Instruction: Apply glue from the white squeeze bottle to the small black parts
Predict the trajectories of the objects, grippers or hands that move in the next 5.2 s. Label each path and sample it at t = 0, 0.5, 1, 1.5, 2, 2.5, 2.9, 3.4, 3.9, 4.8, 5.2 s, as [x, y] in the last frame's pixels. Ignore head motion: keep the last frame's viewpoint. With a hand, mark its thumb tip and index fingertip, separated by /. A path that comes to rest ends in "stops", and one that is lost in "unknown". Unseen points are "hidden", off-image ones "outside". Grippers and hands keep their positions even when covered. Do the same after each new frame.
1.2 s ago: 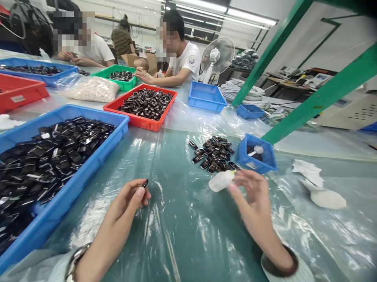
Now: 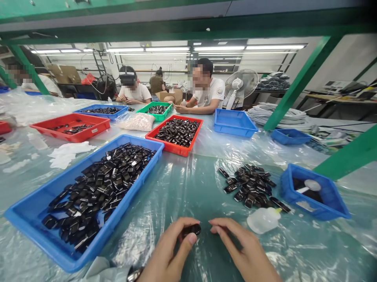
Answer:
white squeeze bottle with yellow nozzle: [263, 220] [263, 220] [263, 220] [263, 220] [263, 220] [263, 220] [263, 221] [262, 222] [258, 222] [260, 227] [257, 252]
small glossy black part: [191, 230] [201, 245] [203, 249] [205, 251] [207, 259] hidden hidden hidden hidden hidden hidden
small glossy black part: [230, 188] [230, 188] [230, 188] [230, 188] [230, 188] [230, 188] [230, 188] [210, 200] [195, 209] [184, 219] [191, 226]
left hand: [196, 233]/[200, 225] [202, 250]/[213, 239] [201, 253]/[214, 243] [202, 254]/[217, 239] [206, 261]/[221, 249] unknown
right hand: [216, 225]/[207, 222] [214, 242]/[214, 252] [214, 247]/[216, 256] [214, 248]/[217, 257] [210, 251]/[213, 256] [294, 229]/[330, 212] [254, 221]/[259, 215] [253, 224]/[255, 215] [249, 224]/[249, 214] [254, 225]/[247, 215] [249, 251]/[240, 231]

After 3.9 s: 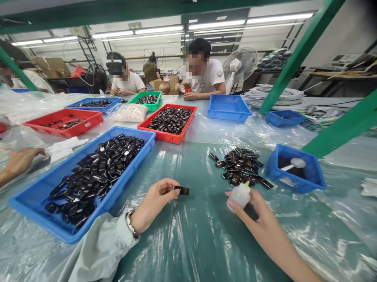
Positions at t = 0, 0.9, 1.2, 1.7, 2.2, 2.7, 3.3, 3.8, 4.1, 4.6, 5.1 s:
white squeeze bottle with yellow nozzle: [239, 197] [239, 201] [233, 221] [233, 228] [232, 233] [232, 235] [232, 235] [232, 234] [233, 230] [234, 232] [235, 233]
small glossy black part: [182, 190] [172, 199] [177, 204] [181, 214] [186, 223] [186, 225] [186, 228] [187, 227] [191, 219] [186, 221] [187, 222]
left hand: [182, 188]/[181, 187] [180, 195]/[184, 193] [182, 204]/[189, 194] [189, 220]/[193, 197] [193, 230]/[201, 208] [193, 232]/[202, 213] [194, 236]/[203, 213] [194, 233]/[203, 214] [186, 220]/[202, 210] [189, 226]/[195, 211] [188, 227]/[196, 217]
right hand: [230, 199]/[233, 192] [233, 200]/[230, 193] [227, 221]/[221, 205] [226, 228]/[217, 214] [225, 233]/[218, 221] [224, 236]/[217, 224] [223, 235]/[219, 225] [224, 237]/[219, 223] [225, 232]/[220, 218] [226, 233]/[220, 219] [227, 234]/[221, 220]

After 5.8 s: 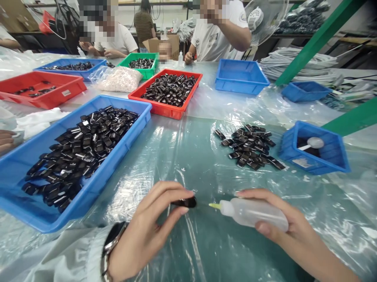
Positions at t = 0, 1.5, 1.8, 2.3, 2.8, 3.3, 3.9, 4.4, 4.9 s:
white squeeze bottle with yellow nozzle: [254, 214] [244, 171] [244, 171] [244, 171] [244, 171] [250, 176] [251, 178] [241, 180] [238, 203]
small glossy black part: [185, 202] [171, 183] [174, 190] [179, 200] hidden hidden hidden hidden hidden
small glossy black part: [220, 135] [220, 135] [220, 135] [220, 135] [220, 135] [220, 135] [202, 156] [173, 180] [177, 182]
left hand: [181, 206]/[193, 196] [172, 189]/[178, 177] [177, 197]/[183, 184] [177, 204]/[188, 193] [82, 163]/[77, 137] [197, 154]/[197, 148] [210, 158]/[210, 159] [184, 175]/[184, 185] [184, 183]/[191, 179]
right hand: [246, 213]/[237, 195] [190, 174]/[187, 180] [184, 185]/[183, 192] [183, 193]/[182, 190] [273, 195]/[292, 185] [244, 178]/[243, 168] [244, 180]/[241, 168] [238, 184]/[236, 170] [236, 200]/[227, 184]

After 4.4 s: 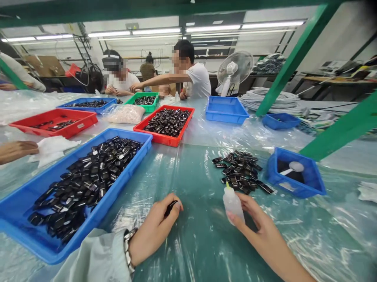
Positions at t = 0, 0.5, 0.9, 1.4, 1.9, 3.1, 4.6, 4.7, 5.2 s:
white squeeze bottle with yellow nozzle: [233, 206] [231, 229] [229, 237] [229, 240] [229, 238] [232, 240] [237, 237] [237, 237] [241, 236]
small glossy black part: [171, 207] [176, 209] [179, 214] [182, 218] [185, 225] [186, 232] [188, 227] [189, 228] [187, 225]
left hand: [181, 201]/[182, 212] [181, 209]/[188, 206] [186, 216]/[189, 209] [188, 224]/[193, 216] [192, 232]/[196, 221] [195, 240]/[199, 222] [186, 229]/[195, 219] [186, 230]/[195, 219] [185, 228]/[193, 217]
right hand: [230, 209]/[229, 196] [229, 226]/[221, 210] [224, 235]/[217, 223] [223, 238]/[217, 225] [228, 232]/[219, 225] [227, 231]/[220, 229] [235, 229]/[227, 225] [235, 229]/[227, 225] [239, 229]/[231, 224]

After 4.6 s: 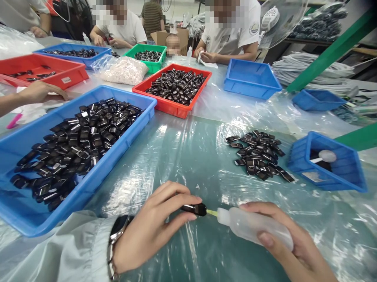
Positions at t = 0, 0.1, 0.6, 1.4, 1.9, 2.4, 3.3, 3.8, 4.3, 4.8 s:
white squeeze bottle with yellow nozzle: [256, 228] [255, 228] [261, 229] [257, 184] [257, 184] [257, 184] [257, 184] [264, 190] [249, 191] [250, 193]
small glossy black part: [194, 208] [195, 209] [193, 205] [183, 187] [190, 197] [191, 204] hidden hidden hidden hidden
small glossy black part: hidden hidden hidden hidden hidden hidden hidden [243, 161] [195, 176] [175, 174]
left hand: [193, 212]/[204, 202] [192, 212]/[205, 203] [190, 209]/[201, 200] [183, 191]/[191, 184] [189, 205]/[200, 192] [190, 209]/[200, 199] unknown
right hand: [256, 221]/[241, 211] [256, 220]/[242, 211] [264, 223]/[247, 212] [230, 205]/[225, 198] [203, 193]/[192, 194] [208, 212]/[204, 206] [263, 225]/outside [273, 197]/[272, 182] [257, 193]/[255, 179] [253, 196]/[257, 182]

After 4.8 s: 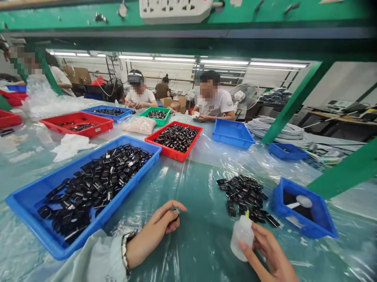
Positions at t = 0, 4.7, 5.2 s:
small glossy black part: [174, 210] [194, 259] [194, 258]
left hand: [181, 209]/[186, 213] [197, 268]/[205, 252] [196, 266]/[206, 249]

